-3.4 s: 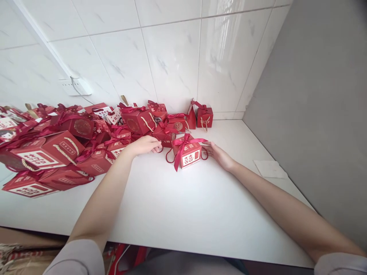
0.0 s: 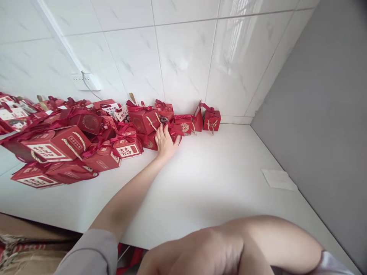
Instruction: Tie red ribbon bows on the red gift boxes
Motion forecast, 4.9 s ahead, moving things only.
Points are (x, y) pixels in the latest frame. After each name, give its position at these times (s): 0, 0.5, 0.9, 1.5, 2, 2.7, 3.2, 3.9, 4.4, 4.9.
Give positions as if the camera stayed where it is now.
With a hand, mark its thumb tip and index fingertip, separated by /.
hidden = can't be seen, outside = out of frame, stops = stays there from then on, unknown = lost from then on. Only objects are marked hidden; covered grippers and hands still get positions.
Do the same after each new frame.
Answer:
red gift box with gold round emblem and red cord handles: (172, 134) (196, 151) (207, 163) (201, 149) (194, 146) (194, 142) (191, 142) (189, 144) (200, 148) (202, 147)
left hand: (180, 138)/(167, 126) (188, 158)/(192, 137) (205, 175)/(204, 146) (198, 158)/(191, 136) (191, 154)/(186, 132) (194, 151)/(182, 130) (195, 153)/(182, 130) (189, 154)/(185, 130) (188, 150)/(194, 133) (189, 148)/(191, 145)

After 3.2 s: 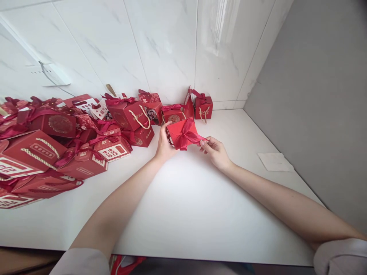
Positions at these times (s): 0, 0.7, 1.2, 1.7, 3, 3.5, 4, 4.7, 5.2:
red gift box with gold round emblem and red cord handles: (182, 134) (180, 137) (192, 140) (195, 140) (192, 142) (195, 141) (194, 142) (190, 146) (190, 146)
left hand: (188, 147)/(170, 123) (182, 148)/(174, 122) (180, 144)/(184, 125) (180, 143)/(182, 139) (189, 151)/(178, 141) (185, 140)/(177, 140) (180, 148)/(180, 144) (181, 148)/(168, 153) (184, 149)/(168, 150)
right hand: (200, 142)/(202, 146) (201, 146)/(200, 144) (199, 144)/(209, 127) (199, 143)/(207, 128) (197, 147)/(204, 128) (199, 143)/(205, 129) (198, 146)/(204, 128) (194, 156)/(199, 130) (195, 155)/(198, 129)

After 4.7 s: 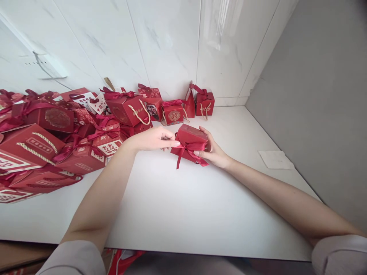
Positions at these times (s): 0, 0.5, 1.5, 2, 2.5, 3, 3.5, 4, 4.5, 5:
red gift box with gold round emblem and red cord handles: (190, 143) (190, 142) (191, 142) (192, 142) (191, 142) (192, 142) (193, 141) (194, 140) (196, 136) (188, 146)
left hand: (182, 145)/(168, 150) (185, 146)/(168, 147) (185, 145)/(168, 146) (186, 144)/(169, 145) (186, 138)/(169, 142) (183, 142)/(176, 141) (188, 148)/(176, 138) (181, 143)/(180, 137) (185, 146)/(178, 149) (180, 150)/(175, 154)
right hand: (195, 152)/(199, 126) (195, 152)/(199, 126) (196, 151)/(200, 126) (196, 149)/(200, 126) (196, 148)/(200, 127) (197, 145)/(200, 126) (198, 146)/(200, 127) (198, 144)/(201, 127) (201, 140)/(204, 127) (201, 139)/(197, 138)

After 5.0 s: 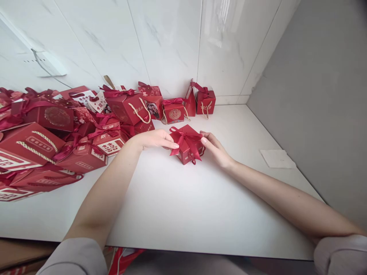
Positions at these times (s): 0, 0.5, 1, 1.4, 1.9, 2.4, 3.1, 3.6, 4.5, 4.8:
red gift box with gold round emblem and red cord handles: (189, 144) (193, 151) (196, 155) (196, 156) (196, 155) (199, 156) stops
left hand: (181, 148)/(176, 153) (178, 155)/(170, 158) (179, 157)/(173, 159) (178, 158)/(172, 158) (180, 158)/(173, 160) (188, 158)/(181, 161) (195, 155)/(190, 158) (190, 156)/(187, 157) (180, 161)/(178, 154) (191, 149)/(190, 142)
right hand: (202, 138)/(198, 137) (201, 142)/(204, 151) (203, 137)/(211, 146) (202, 139)/(213, 147) (203, 135)/(199, 145) (200, 141)/(207, 150) (201, 136)/(207, 147) (202, 136)/(205, 148) (206, 132)/(211, 148) (206, 132)/(212, 149)

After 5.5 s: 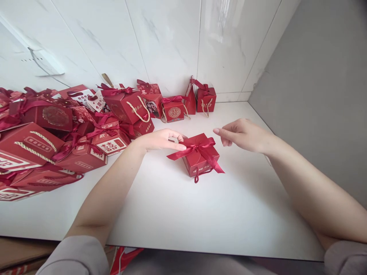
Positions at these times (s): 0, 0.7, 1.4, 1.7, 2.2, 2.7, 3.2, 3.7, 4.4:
red gift box with gold round emblem and red cord handles: (199, 154) (192, 153) (189, 153) (188, 154) (189, 154) (189, 155) stops
left hand: (187, 149)/(183, 149) (183, 142)/(176, 151) (184, 142)/(174, 151) (183, 153)/(181, 151) (182, 155)/(184, 149) (182, 156)/(181, 150) (183, 156)/(179, 151) (184, 157)/(181, 153) (183, 158)/(183, 152)
right hand: (214, 132)/(227, 146) (207, 161)/(212, 164) (199, 158)/(210, 166) (198, 162)/(206, 169) (195, 158)/(202, 165) (200, 160)/(207, 165) (210, 158)/(220, 164) (214, 170)/(225, 175) (202, 134)/(192, 139)

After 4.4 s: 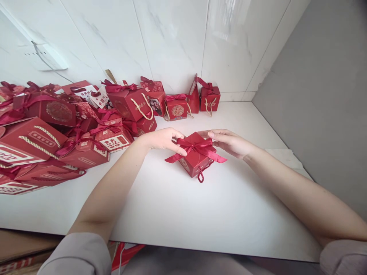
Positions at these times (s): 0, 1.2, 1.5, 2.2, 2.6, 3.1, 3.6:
red gift box with gold round emblem and red cord handles: (196, 154) (192, 131) (197, 134) stops
left hand: (187, 156)/(187, 150) (182, 138)/(183, 124) (183, 141)/(186, 120) (187, 141)/(185, 122) stops
right hand: (207, 133)/(196, 137) (207, 141)/(205, 120) unknown

